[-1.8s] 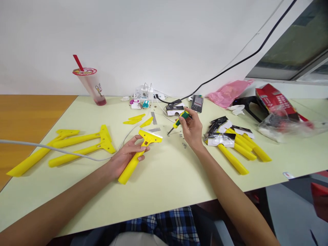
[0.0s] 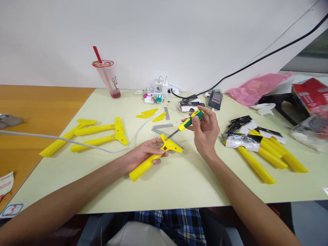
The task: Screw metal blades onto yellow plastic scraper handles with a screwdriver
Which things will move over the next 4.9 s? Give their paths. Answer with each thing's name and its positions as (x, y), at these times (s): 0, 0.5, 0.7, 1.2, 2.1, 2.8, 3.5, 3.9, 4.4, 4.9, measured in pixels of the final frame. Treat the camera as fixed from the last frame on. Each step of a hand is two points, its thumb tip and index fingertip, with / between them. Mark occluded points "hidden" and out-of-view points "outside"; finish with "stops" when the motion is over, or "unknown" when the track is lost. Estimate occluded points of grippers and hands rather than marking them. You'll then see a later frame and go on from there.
green and yellow screwdriver: (185, 124) (185, 125) (185, 127) (182, 135) (180, 135) (168, 120) (175, 124) (175, 121) (173, 126) (175, 127)
left hand: (166, 153)/(166, 142) (165, 153)/(166, 143) (166, 152)/(166, 143) (166, 154)/(168, 143) (167, 155)/(166, 145) (160, 148)/(158, 137) (163, 149)/(161, 138) stops
right hand: (193, 118)/(197, 107) (193, 121)/(198, 108) (190, 127)/(199, 111) (182, 139)/(195, 125) (177, 140)/(189, 127) (169, 123)/(177, 102) (168, 131)/(183, 107) (170, 130)/(183, 105) (167, 131)/(186, 106) (166, 131)/(182, 106)

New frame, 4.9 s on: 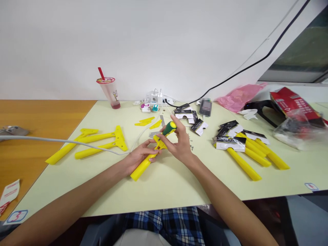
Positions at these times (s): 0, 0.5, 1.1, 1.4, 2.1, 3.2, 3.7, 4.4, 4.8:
green and yellow screwdriver: (167, 131) (168, 130) (166, 131) (168, 129) (167, 128) (166, 128) (167, 129) (198, 126) (197, 127)
left hand: (160, 152)/(156, 142) (159, 151)/(155, 142) (159, 151)/(155, 142) (159, 151)/(154, 141) (159, 151)/(156, 142) (159, 150)/(155, 141) (160, 148)/(156, 141) (156, 147)/(152, 137) (157, 146)/(152, 138)
right hand: (161, 135)/(172, 114) (163, 136)/(176, 112) (162, 136)/(174, 113) (163, 134)/(170, 114) (157, 133)/(164, 131) (157, 136)/(161, 130) (160, 133)/(160, 126) (198, 116)/(198, 115) (200, 117)/(199, 116)

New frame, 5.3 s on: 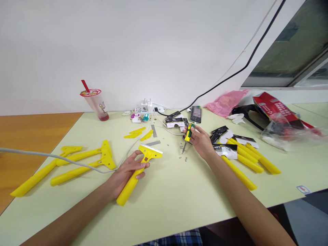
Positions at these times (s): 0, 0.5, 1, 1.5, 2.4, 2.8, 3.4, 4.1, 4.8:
green and yellow screwdriver: (188, 137) (181, 135) (178, 138) (183, 144) (178, 144) (181, 143) (182, 143) (177, 146) (176, 148)
left hand: (147, 164)/(143, 153) (147, 163)/(145, 154) (148, 164)/(146, 155) (148, 164)/(147, 155) (149, 165)/(147, 155) (149, 165)/(148, 156) (153, 168)/(151, 159) stops
right hand: (190, 127)/(190, 126) (188, 128)/(190, 128) (185, 132)/(187, 132) (180, 134)/(182, 132) (179, 136)/(184, 133) (181, 134)/(188, 132) (183, 136)/(193, 133) (178, 141)/(187, 136) (174, 147)/(187, 140)

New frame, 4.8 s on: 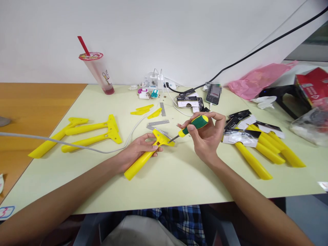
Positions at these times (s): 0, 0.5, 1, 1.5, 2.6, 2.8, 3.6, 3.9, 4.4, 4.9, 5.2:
yellow plastic scraper: (147, 154) (147, 154) (144, 151) stops
green and yellow screwdriver: (189, 128) (185, 134) (173, 125) (167, 117) stops
left hand: (160, 147)/(158, 139) (159, 147)/(159, 138) (155, 143)/(150, 133) (151, 140)/(146, 129) (153, 140)/(150, 131) stops
right hand: (188, 126)/(205, 119) (179, 140)/(192, 122) (169, 129)/(180, 109) (164, 122)/(175, 101) (164, 128)/(175, 104) stops

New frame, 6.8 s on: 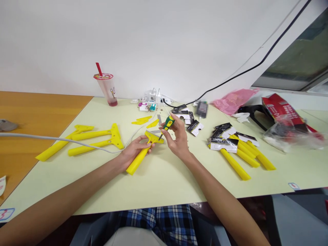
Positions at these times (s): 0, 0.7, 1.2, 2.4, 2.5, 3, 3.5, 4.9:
yellow plastic scraper: (143, 152) (143, 153) (143, 153) (137, 146) (136, 146) (137, 148) (138, 145) (154, 91)
green and yellow screwdriver: (167, 126) (168, 127) (164, 132) (198, 126) (198, 125) (202, 122) (194, 130) (177, 132)
black and white cardboard sleeve: (195, 127) (195, 127) (195, 127) (193, 128) (193, 127) (195, 117) (185, 117) (167, 127)
left hand: (152, 145)/(149, 138) (153, 145)/(149, 138) (153, 144)/(149, 137) (141, 144)/(140, 129) (141, 144)/(140, 130) (142, 144)/(141, 130) (144, 141)/(141, 129) (151, 69)/(150, 64)
right hand: (163, 132)/(170, 113) (160, 133)/(170, 115) (160, 136)/(168, 123) (188, 130)/(200, 126) (189, 131)/(199, 127) (195, 123)/(200, 121) (188, 119)/(190, 121) (171, 127)/(172, 127)

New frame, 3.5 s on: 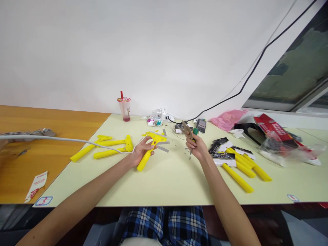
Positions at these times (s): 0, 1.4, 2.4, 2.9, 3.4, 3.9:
yellow plastic scraper: (150, 151) (163, 111) (165, 116) (169, 118) (173, 121) (176, 123)
green and yellow screwdriver: (194, 140) (180, 143) (182, 143) (181, 142) (179, 145) (179, 144)
black and white cardboard sleeve: (186, 131) (173, 138) (173, 137) (170, 136) stops
left hand: (154, 147)/(151, 139) (162, 97)/(161, 94) (167, 106)/(165, 102) (172, 108)/(171, 105) (181, 111)/(180, 109) (186, 117)/(181, 117)
right hand: (188, 131)/(190, 133) (175, 138)/(176, 138) (177, 139)/(180, 135) (176, 139)/(177, 137) (173, 143)/(174, 140) (175, 140)/(175, 139)

